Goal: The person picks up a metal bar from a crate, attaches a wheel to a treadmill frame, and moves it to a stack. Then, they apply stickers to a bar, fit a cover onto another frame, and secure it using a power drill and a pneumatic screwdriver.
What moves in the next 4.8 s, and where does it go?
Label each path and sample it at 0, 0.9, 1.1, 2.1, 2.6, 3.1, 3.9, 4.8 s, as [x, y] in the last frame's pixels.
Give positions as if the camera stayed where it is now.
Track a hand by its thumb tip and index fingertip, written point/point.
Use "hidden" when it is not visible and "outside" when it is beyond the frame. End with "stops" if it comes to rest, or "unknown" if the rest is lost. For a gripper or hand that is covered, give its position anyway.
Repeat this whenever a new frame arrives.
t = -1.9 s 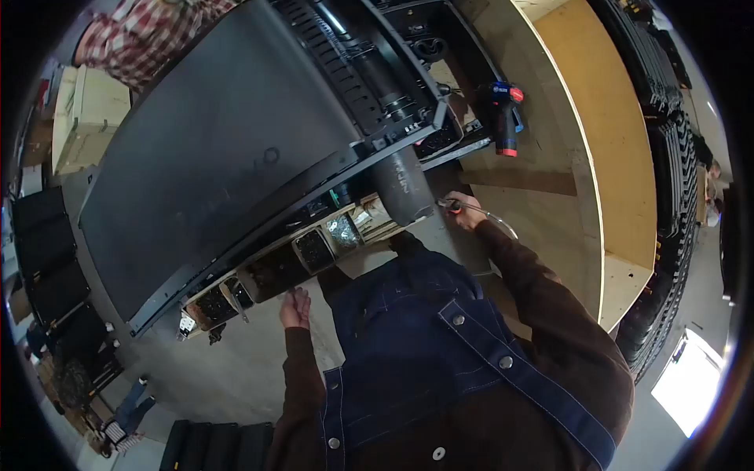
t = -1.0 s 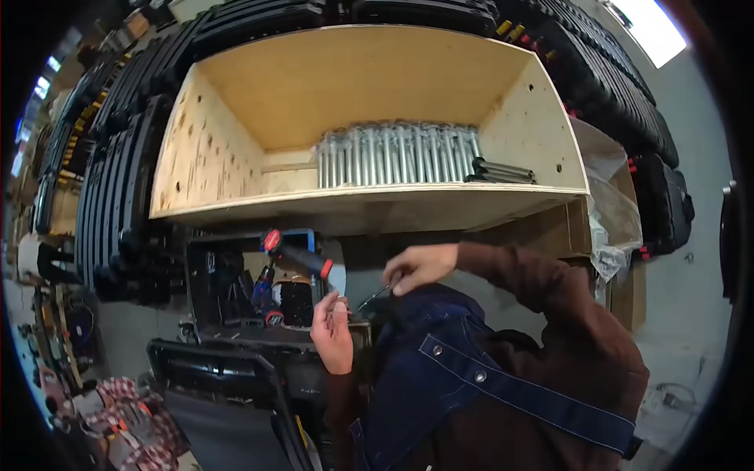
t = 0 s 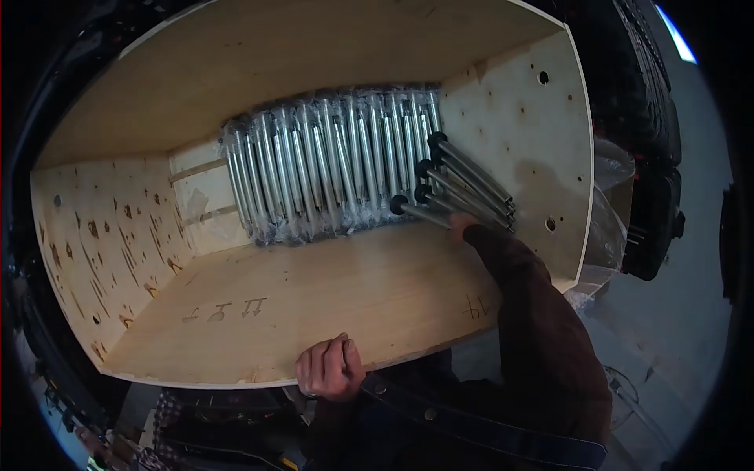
metal roller bar with black wheel: [434, 217] outside outside [259, 460] [246, 468] [266, 469] outside outside
dark drive belt loop with green mark: hidden hidden hidden [170, 354] [208, 461] outside outside [168, 464]
left hand: [347, 340]/[342, 337] outside outside outside/[250, 465] outside/[239, 467] outside/[256, 466] outside outside
right hand: [450, 234]/[453, 226] outside [219, 426]/[212, 419] [168, 351]/[163, 347] [199, 458]/[194, 457] outside outside outside/[172, 461]

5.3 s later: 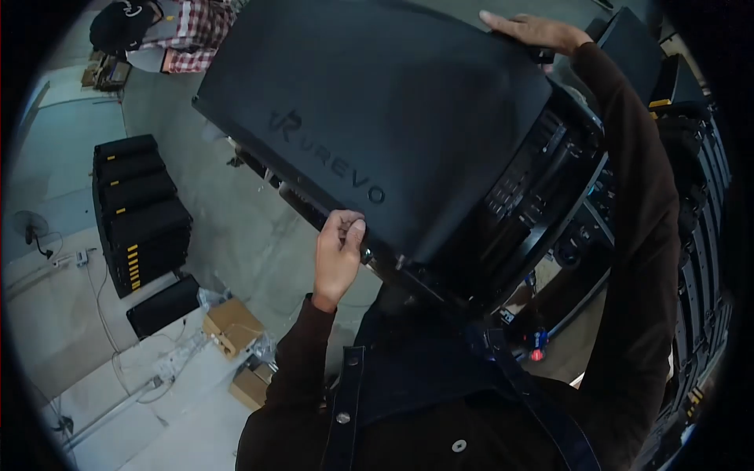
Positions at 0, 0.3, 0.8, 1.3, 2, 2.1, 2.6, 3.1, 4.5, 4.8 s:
metal roller bar with black wheel: [368, 253] [400, 257] [419, 278] [436, 273] [423, 281] [421, 284] [427, 276] stops
dark drive belt loop with green mark: [543, 45] [515, 40] [559, 76] [559, 83] hidden hidden hidden hidden [567, 90] [567, 90]
small dark bolt: hidden hidden hidden hidden hidden hidden hidden hidden [382, 311] [363, 308]
left hand: [362, 222]/[362, 216] [398, 268]/[395, 263] [416, 280]/[411, 278] [435, 283]/[426, 278] [425, 288]/[414, 285] [423, 290]/[412, 286] [355, 280]/[353, 277] [363, 246]/[365, 242] [363, 274]/[366, 272] [356, 302]/[363, 299]
right hand: [484, 28]/[496, 41] [524, 35]/[526, 42] [574, 77]/[578, 101] [581, 90]/[578, 105] [516, 281]/[507, 288] [488, 287]/[487, 291] [475, 284]/[478, 280] [489, 287]/[497, 285] [383, 320]/[387, 313] [365, 320]/[368, 313]

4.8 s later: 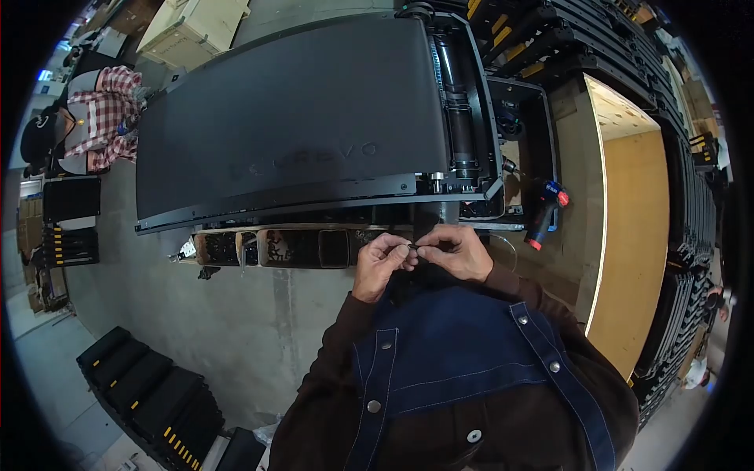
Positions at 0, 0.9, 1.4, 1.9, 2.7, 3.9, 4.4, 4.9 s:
blue cordless drill with long bit: [549, 208] [549, 208] [549, 208] [549, 208] [545, 205] [555, 211] [555, 190] [574, 198]
small dark bolt: [413, 246] [446, 242] [462, 176] [456, 171] hidden hidden hidden hidden
left hand: [403, 247]/[407, 243] [438, 245]/[441, 236] [436, 190]/[454, 180] [431, 186]/[439, 175] [435, 184]/[453, 180] stops
right hand: [425, 251]/[421, 244] [450, 245]/[448, 243] [469, 194]/[469, 189] [464, 195]/[460, 180] [541, 207]/[553, 210] [548, 228]/[548, 219] [550, 207]/[548, 202] [567, 212]/[565, 198]

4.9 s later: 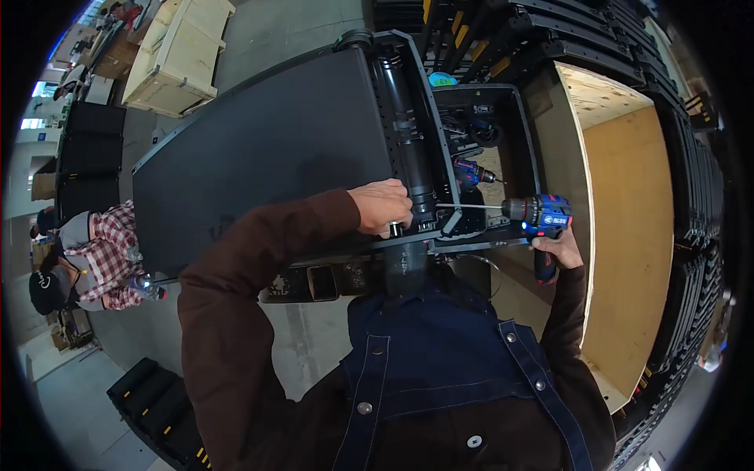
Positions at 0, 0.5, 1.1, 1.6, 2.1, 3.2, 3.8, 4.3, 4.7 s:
blue cordless drill with short bit: [470, 175] [470, 175] [469, 174] [486, 179] [508, 279] [417, 319] [493, 326] [601, 267] [607, 254]
small screw: hidden hidden hidden hidden hidden [355, 310] [419, 303] hidden hidden
left hand: [386, 234]/[403, 227] [389, 237]/[413, 221] [386, 319]/[381, 311] [327, 295]/[327, 292] [337, 283]/[334, 282] [350, 312]/[351, 308] [413, 306]/[412, 305] [516, 218]/[511, 216] [500, 223]/[497, 213]
right hand: [535, 239]/[535, 221] [525, 213]/[533, 212] [451, 184]/[479, 170] [482, 192]/[494, 179] [492, 293]/[496, 267] [421, 341]/[417, 319] [478, 341]/[481, 314] [576, 285]/[572, 264] [587, 269]/[579, 257]

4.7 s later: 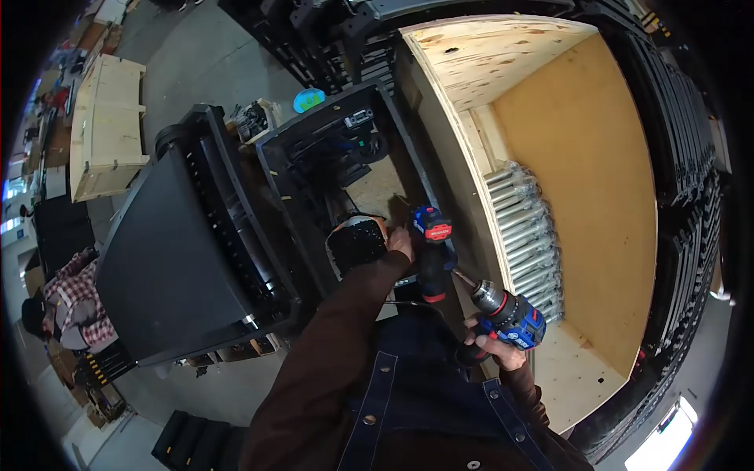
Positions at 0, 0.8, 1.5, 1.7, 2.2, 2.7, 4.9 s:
black treadmill deck: [183, 253] [183, 253] [183, 253] [183, 253] [183, 253] [183, 253] [173, 273]
blue cordless drill with short bit: [512, 320] [448, 294] [248, 182] [211, 171] [165, 168] [150, 174] hidden
small black plastic cover: hidden [211, 196] [208, 174] [201, 184] [193, 190] [194, 194] hidden
left hand: [413, 244]/[410, 231] [210, 198]/[207, 200] [223, 180]/[197, 172] [216, 192]/[191, 183] [207, 196]/[183, 188] [208, 200]/[182, 191] [130, 287]/[119, 273]
right hand: [477, 343]/[473, 319] [414, 329]/[406, 282] [257, 228]/[242, 188] [224, 205]/[212, 185] [183, 201]/[179, 181] [166, 187]/[162, 179] [215, 343]/[217, 326]

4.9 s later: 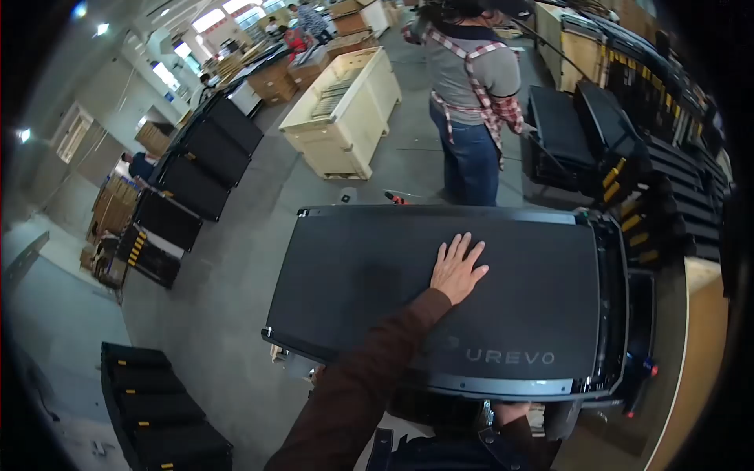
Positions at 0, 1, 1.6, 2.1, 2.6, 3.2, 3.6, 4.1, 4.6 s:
black treadmill deck: [448, 294] [406, 307] [206, 338] [213, 379] [198, 367] [157, 339] [144, 345] [136, 352] [139, 358]
left hand: [485, 268]/[480, 244] [324, 378]/[294, 327] outside [139, 398]/[146, 396] [169, 384]/[174, 380] [128, 347]/[129, 347] [126, 366]/[127, 367] [129, 375]/[130, 375] [134, 381]/[135, 380]
right hand: [496, 387]/[500, 373] [540, 343]/[534, 327] [296, 375]/[299, 355] [220, 379]/[221, 376] [170, 352]/[171, 353] [149, 321]/[149, 324] [129, 319]/[130, 321] [120, 344]/[120, 346] [124, 357]/[127, 359]

